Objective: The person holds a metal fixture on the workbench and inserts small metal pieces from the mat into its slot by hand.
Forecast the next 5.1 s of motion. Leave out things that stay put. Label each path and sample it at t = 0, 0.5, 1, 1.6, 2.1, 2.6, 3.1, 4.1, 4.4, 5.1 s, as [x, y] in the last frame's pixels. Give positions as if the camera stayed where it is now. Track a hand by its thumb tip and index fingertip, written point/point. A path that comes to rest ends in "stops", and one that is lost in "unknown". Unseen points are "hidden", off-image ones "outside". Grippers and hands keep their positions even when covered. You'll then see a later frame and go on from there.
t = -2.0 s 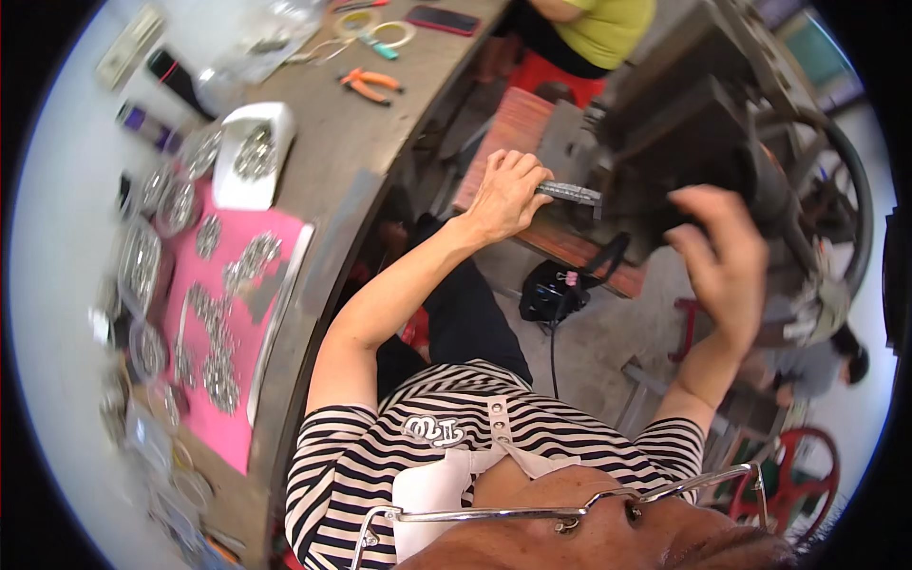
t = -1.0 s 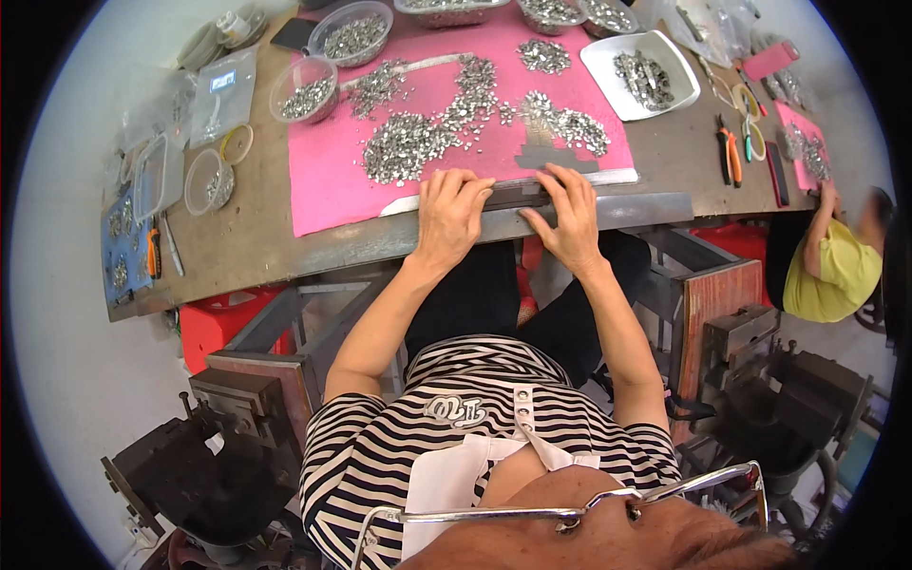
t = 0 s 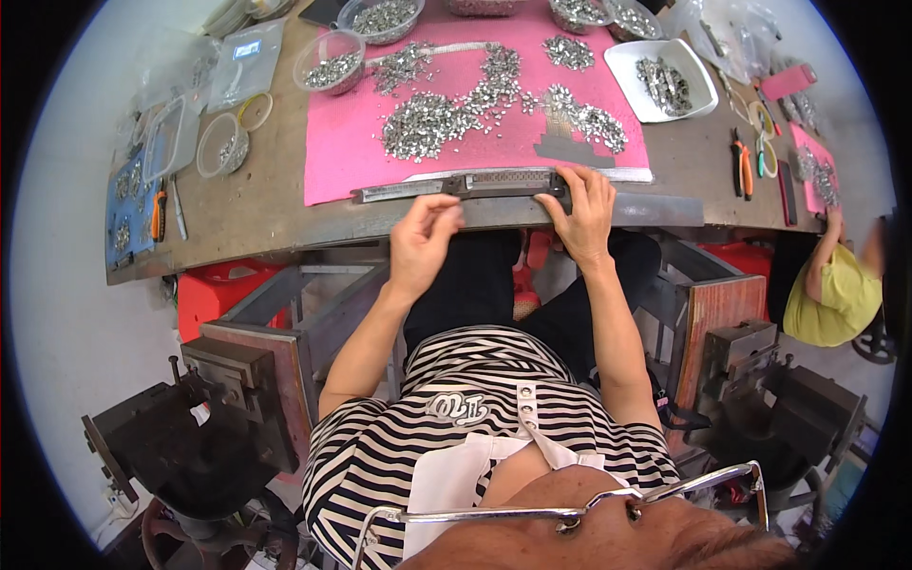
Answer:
dark slotted metal fixture: [509, 182] [509, 179] [510, 177] [540, 177] stops
silver metal link band: [509, 178] [509, 180] [556, 146] [585, 143] hidden hidden hidden hidden hidden hidden
left hand: [455, 211]/[454, 200] [491, 202]/[476, 158] [491, 204]/[483, 175] [572, 144]/[576, 135] [582, 139]/[579, 132] [529, 136]/[527, 132] [513, 152]/[514, 148] [521, 184]/[520, 177] [518, 183]/[519, 177] [530, 187]/[525, 169]
right hand: [538, 196]/[561, 166] [553, 180]/[549, 169] [583, 137]/[582, 131] [598, 142]/[599, 139] [593, 147]/[597, 142] [556, 178]/[560, 172] [561, 173]/[563, 166] [578, 155]/[583, 152] [540, 183]/[543, 177] [593, 99]/[591, 93]

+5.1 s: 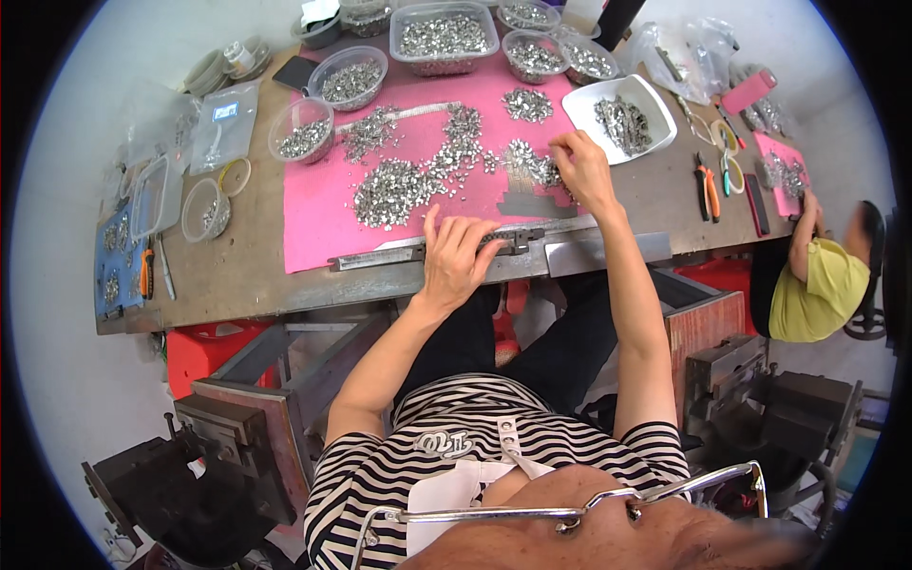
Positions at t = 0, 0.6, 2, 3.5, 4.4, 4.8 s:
dark slotted metal fixture: [507, 242] [507, 242] [507, 242] [481, 242] [469, 244] [458, 248]
right hand: [556, 148]/[553, 142] [515, 144]/[515, 137] [545, 148]/[546, 145] [523, 235]/[522, 229] [519, 224]/[515, 217] [439, 215]/[441, 211]

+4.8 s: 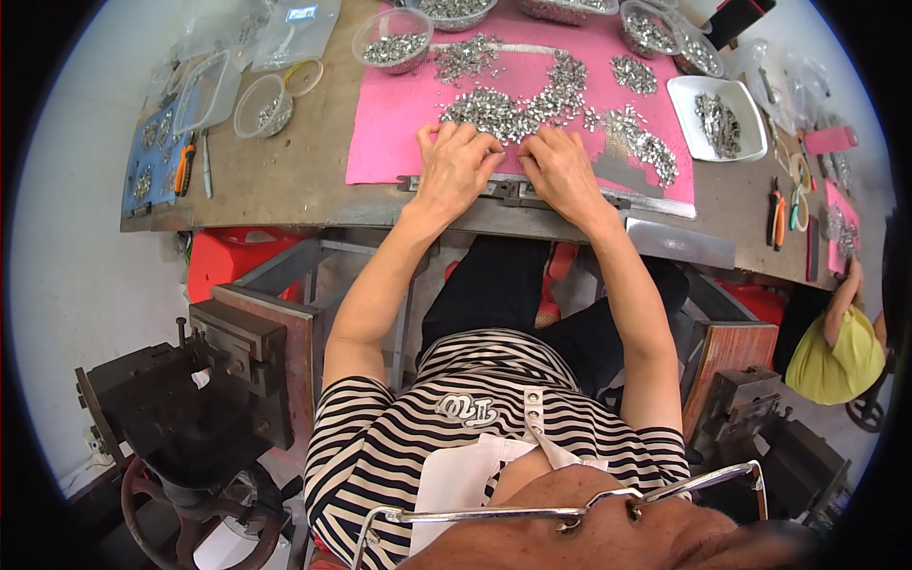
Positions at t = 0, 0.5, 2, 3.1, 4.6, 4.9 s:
left hand: [499, 156]/[494, 149] [508, 154]/[500, 150] [529, 193]/[528, 186] [509, 164]/[513, 150] [535, 195]/[535, 189] [534, 194]/[537, 187]
right hand: [523, 158]/[526, 155] [537, 188]/[540, 183] [526, 139]/[533, 139] [559, 164]/[564, 164] [549, 176]/[542, 169] [550, 180]/[544, 175]

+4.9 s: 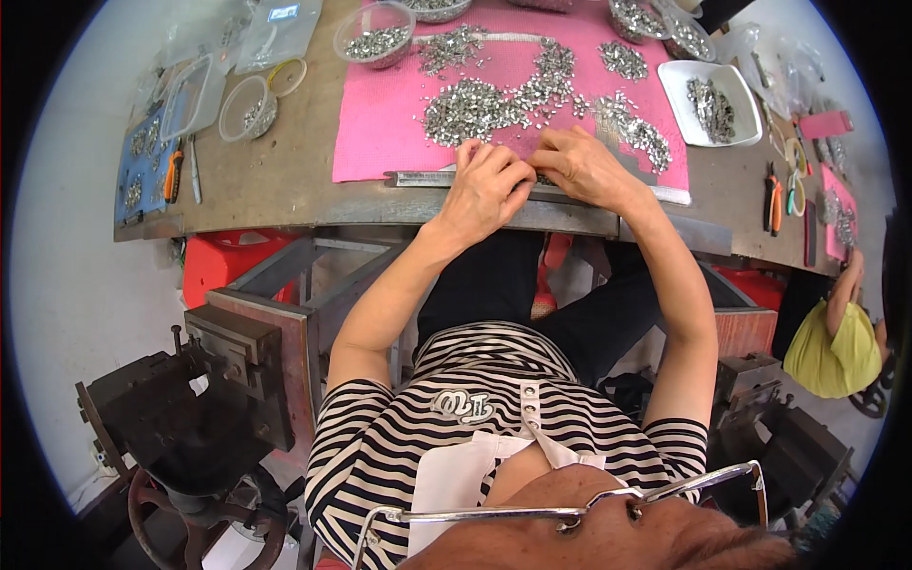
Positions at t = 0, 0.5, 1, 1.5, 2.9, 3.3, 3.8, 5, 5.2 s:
left hand: [525, 186]/[528, 178] [482, 152]/[480, 145] [490, 149]/[488, 143] [492, 151]/[489, 149] [542, 183]/[544, 175] [500, 145]/[500, 139] [513, 142]/[522, 116] [510, 131]/[508, 127] [511, 134]/[509, 132]
right hand: [541, 171]/[535, 166] [551, 167]/[552, 160] [552, 188]/[555, 183] [516, 141]/[513, 133] [560, 188]/[564, 181] [555, 167]/[554, 160] [536, 141]/[540, 138] [566, 187]/[568, 181] [570, 190]/[571, 182]

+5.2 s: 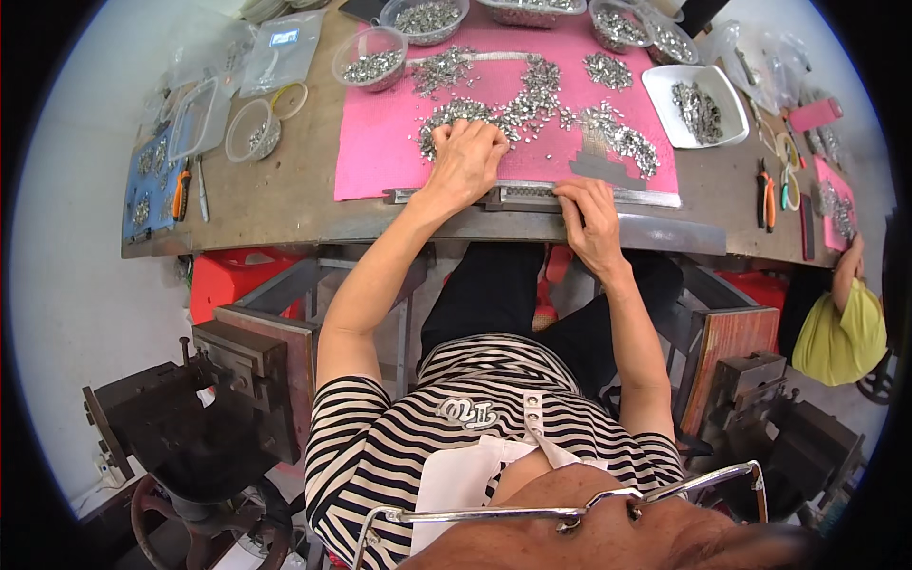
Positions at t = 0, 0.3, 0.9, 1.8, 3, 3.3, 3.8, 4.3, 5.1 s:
left hand: [502, 148]/[500, 146] [537, 182]/[538, 179] [541, 192]/[540, 184] [511, 148]/[510, 142] [513, 184]/[506, 170] [508, 191]/[505, 184] [510, 189]/[508, 184] [515, 188]/[511, 180] [506, 143]/[506, 137]
right hand: [561, 199]/[561, 191] [582, 189]/[581, 180] [578, 190]/[577, 182] [546, 158]/[549, 155] [531, 155]/[532, 152] [528, 192]/[530, 186] [538, 142]/[541, 137] [537, 186]/[536, 182] [541, 133]/[542, 128]

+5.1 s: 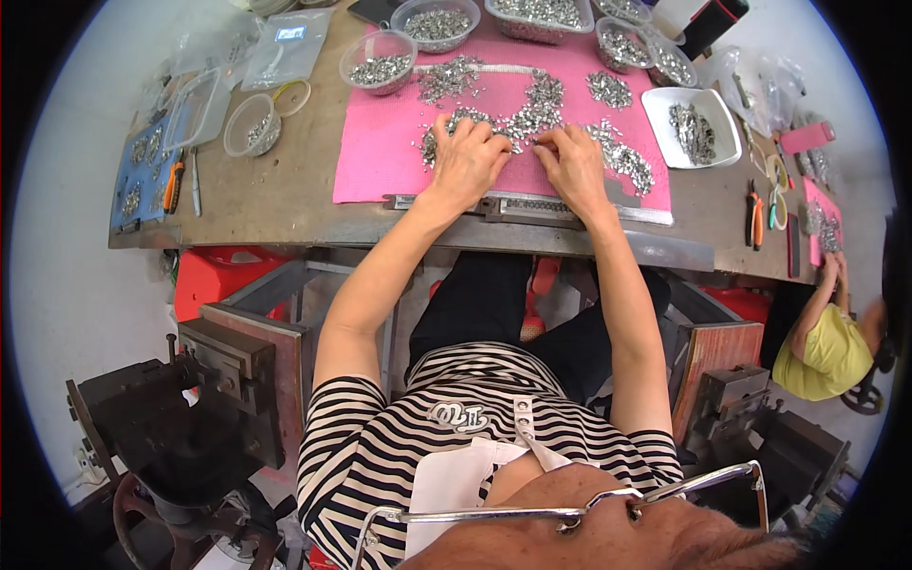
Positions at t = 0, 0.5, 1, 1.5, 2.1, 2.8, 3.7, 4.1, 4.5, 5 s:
left hand: [507, 156]/[507, 150] [505, 169]/[502, 165] [504, 176]/[501, 169] [530, 205]/[524, 198] [510, 147]/[511, 138] [514, 145]/[511, 140] [524, 175]/[521, 170] [538, 199]/[536, 195] [539, 205]/[539, 199] [540, 199]/[541, 191]
right hand: [541, 148]/[543, 143] [542, 180]/[545, 179] [537, 196]/[539, 192] [536, 137]/[539, 132] [545, 183]/[551, 180] [556, 182]/[557, 176] [555, 205]/[556, 202] [545, 147]/[547, 144] [539, 141]/[548, 138] [561, 196]/[562, 193]

